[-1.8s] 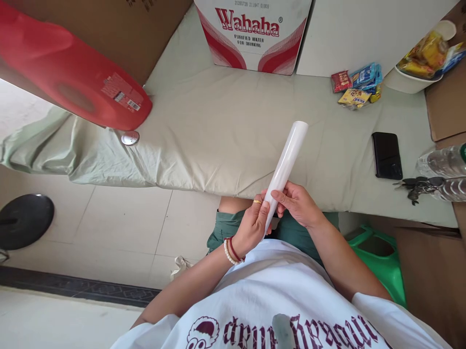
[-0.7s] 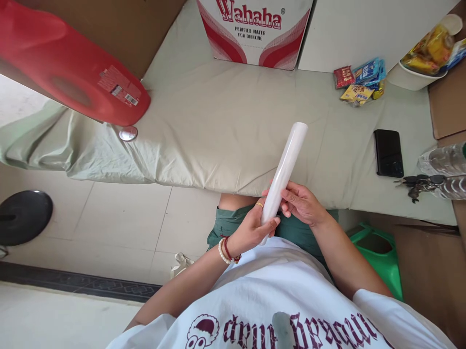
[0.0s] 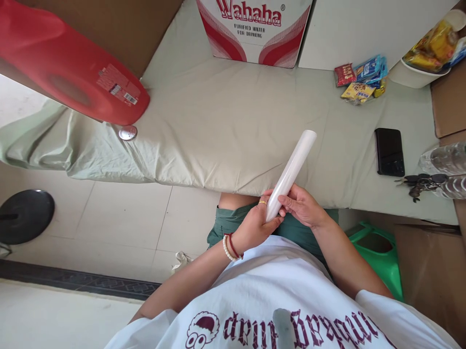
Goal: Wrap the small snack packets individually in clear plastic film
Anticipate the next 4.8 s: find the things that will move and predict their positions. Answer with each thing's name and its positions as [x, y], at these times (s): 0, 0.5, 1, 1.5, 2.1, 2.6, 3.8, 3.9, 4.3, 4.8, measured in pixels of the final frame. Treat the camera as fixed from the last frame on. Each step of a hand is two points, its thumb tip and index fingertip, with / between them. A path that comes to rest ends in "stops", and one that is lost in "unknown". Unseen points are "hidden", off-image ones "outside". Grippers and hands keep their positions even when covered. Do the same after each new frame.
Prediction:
roll of clear plastic film: [286, 182] [284, 189] [278, 189] [279, 194] [278, 199] [280, 201] [285, 192] [285, 192] [283, 196] [285, 191]
left hand: [284, 218]/[278, 209] [272, 202]/[277, 216] [263, 198]/[276, 217] [263, 203]/[272, 224] [260, 205]/[272, 228] [262, 210]/[269, 234] [277, 217]/[265, 218] [277, 218]/[265, 222] [272, 219]/[267, 225] [273, 214]/[266, 222]
right hand: [279, 198]/[274, 192] [278, 195]/[276, 194] [271, 201]/[271, 197] [277, 189]/[275, 190] [289, 192]/[278, 190] [294, 184]/[285, 185] [286, 173]/[291, 177] [289, 175]/[292, 178] [298, 181]/[292, 177] [300, 180]/[293, 176]

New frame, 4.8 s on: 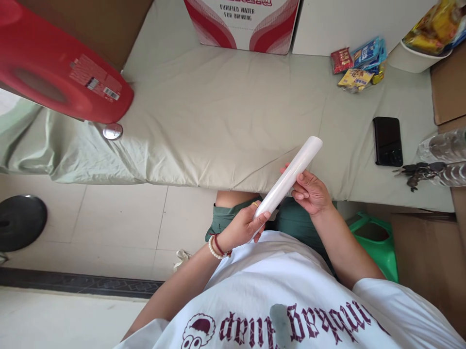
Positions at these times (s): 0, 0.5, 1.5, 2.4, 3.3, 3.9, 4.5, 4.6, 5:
roll of clear plastic film: [282, 187] [279, 188] [281, 197] [287, 201] [285, 192] [286, 183] stops
left hand: [270, 211]/[264, 219] [273, 210]/[262, 218] [268, 214]/[273, 225] [272, 222]/[281, 231] [293, 233]/[281, 215] [279, 211]/[272, 218] [267, 204]/[274, 216] [267, 204]/[273, 216] [273, 206]/[266, 215]
right hand: [297, 175]/[289, 171] [291, 173]/[287, 171] [293, 174]/[285, 170] [301, 174]/[286, 170] [289, 177]/[281, 168] [279, 167]/[287, 170] [275, 166]/[283, 170] stops

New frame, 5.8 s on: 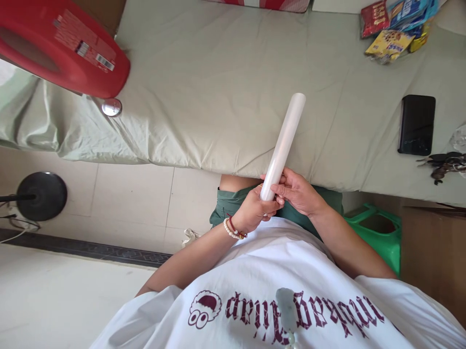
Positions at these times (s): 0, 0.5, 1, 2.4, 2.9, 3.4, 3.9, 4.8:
roll of clear plastic film: [281, 153] [285, 155] [291, 148] [272, 149] [268, 152] [268, 151] [279, 160] [276, 166]
left hand: [287, 206]/[278, 200] [289, 206]/[279, 197] [291, 206]/[282, 197] [262, 174]/[271, 189] [262, 172]/[270, 190] [260, 175]/[269, 191] [261, 182]/[271, 199] [267, 188]/[272, 198]
right hand: [270, 186]/[268, 176] [267, 183]/[272, 178] [274, 182]/[273, 176] [253, 193]/[263, 179] [261, 195]/[260, 177] [264, 193]/[260, 177] [263, 185]/[269, 179] [262, 178]/[270, 179]

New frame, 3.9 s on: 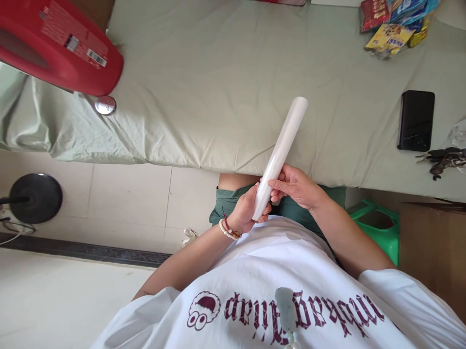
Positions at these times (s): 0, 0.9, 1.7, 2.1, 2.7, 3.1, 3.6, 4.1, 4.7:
roll of clear plastic film: [279, 158] [275, 164] [276, 163] [272, 159] [271, 161] [272, 161] [278, 159] [274, 166] [271, 177]
left hand: [261, 180]/[271, 198] [267, 187]/[272, 196] [261, 184]/[269, 198] [263, 187]/[267, 201] [265, 186]/[267, 199] [263, 185]/[268, 198] [258, 182]/[269, 204] [253, 185]/[266, 210] [251, 195]/[268, 208]
right hand: [263, 183]/[269, 177] [262, 176]/[269, 177] [262, 174]/[270, 175] [268, 178]/[269, 177] [263, 185]/[264, 177] [259, 187]/[263, 177] [256, 181]/[264, 179] [274, 185]/[269, 179] [265, 199]/[264, 188]

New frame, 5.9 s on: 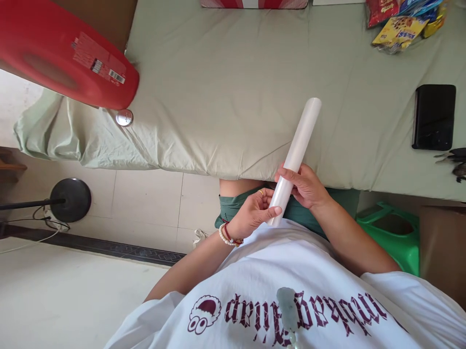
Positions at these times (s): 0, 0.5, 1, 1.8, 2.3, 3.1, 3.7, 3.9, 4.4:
roll of clear plastic film: [294, 161] [287, 181] [299, 172] [284, 168] [296, 194] [304, 214] [313, 218] [315, 218] [321, 224]
left hand: [285, 209]/[280, 202] [286, 225]/[288, 229] [280, 203]/[297, 216] [293, 206]/[278, 209] [287, 156]/[275, 165] [271, 155]/[272, 174] [271, 168]/[276, 175] [268, 163]/[275, 175] [263, 170]/[269, 176]
right hand: [278, 170]/[281, 171] [285, 188]/[278, 184] [298, 181]/[283, 172] [273, 182]/[281, 179] [290, 202]/[294, 192] [295, 221]/[298, 217] [310, 223]/[305, 222] [308, 222]/[304, 220] [314, 227]/[306, 224]

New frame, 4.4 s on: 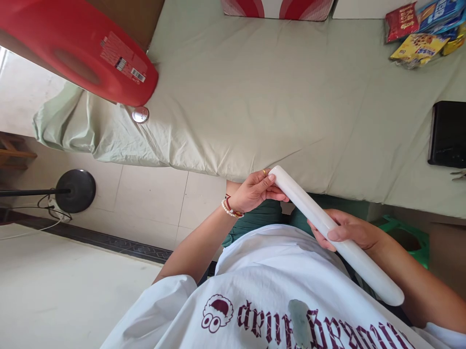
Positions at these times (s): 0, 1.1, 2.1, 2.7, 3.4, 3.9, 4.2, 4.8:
roll of clear plastic film: [335, 235] [315, 225] [316, 226] [316, 228] [304, 225] [304, 219] [295, 211] [293, 210]
left hand: [278, 175]/[281, 181] [281, 161]/[272, 171] [282, 169]/[277, 175] [277, 194]/[272, 177] [272, 169]/[262, 174] [275, 174]/[261, 165] [274, 154]/[258, 159] [267, 139]/[271, 156]
right hand: [328, 237]/[317, 233] [299, 226]/[305, 226] [301, 229]/[307, 228] [307, 234]/[307, 232] [288, 231]/[296, 225] [288, 224]/[296, 221] [280, 211]/[286, 204] [280, 195]/[281, 204]

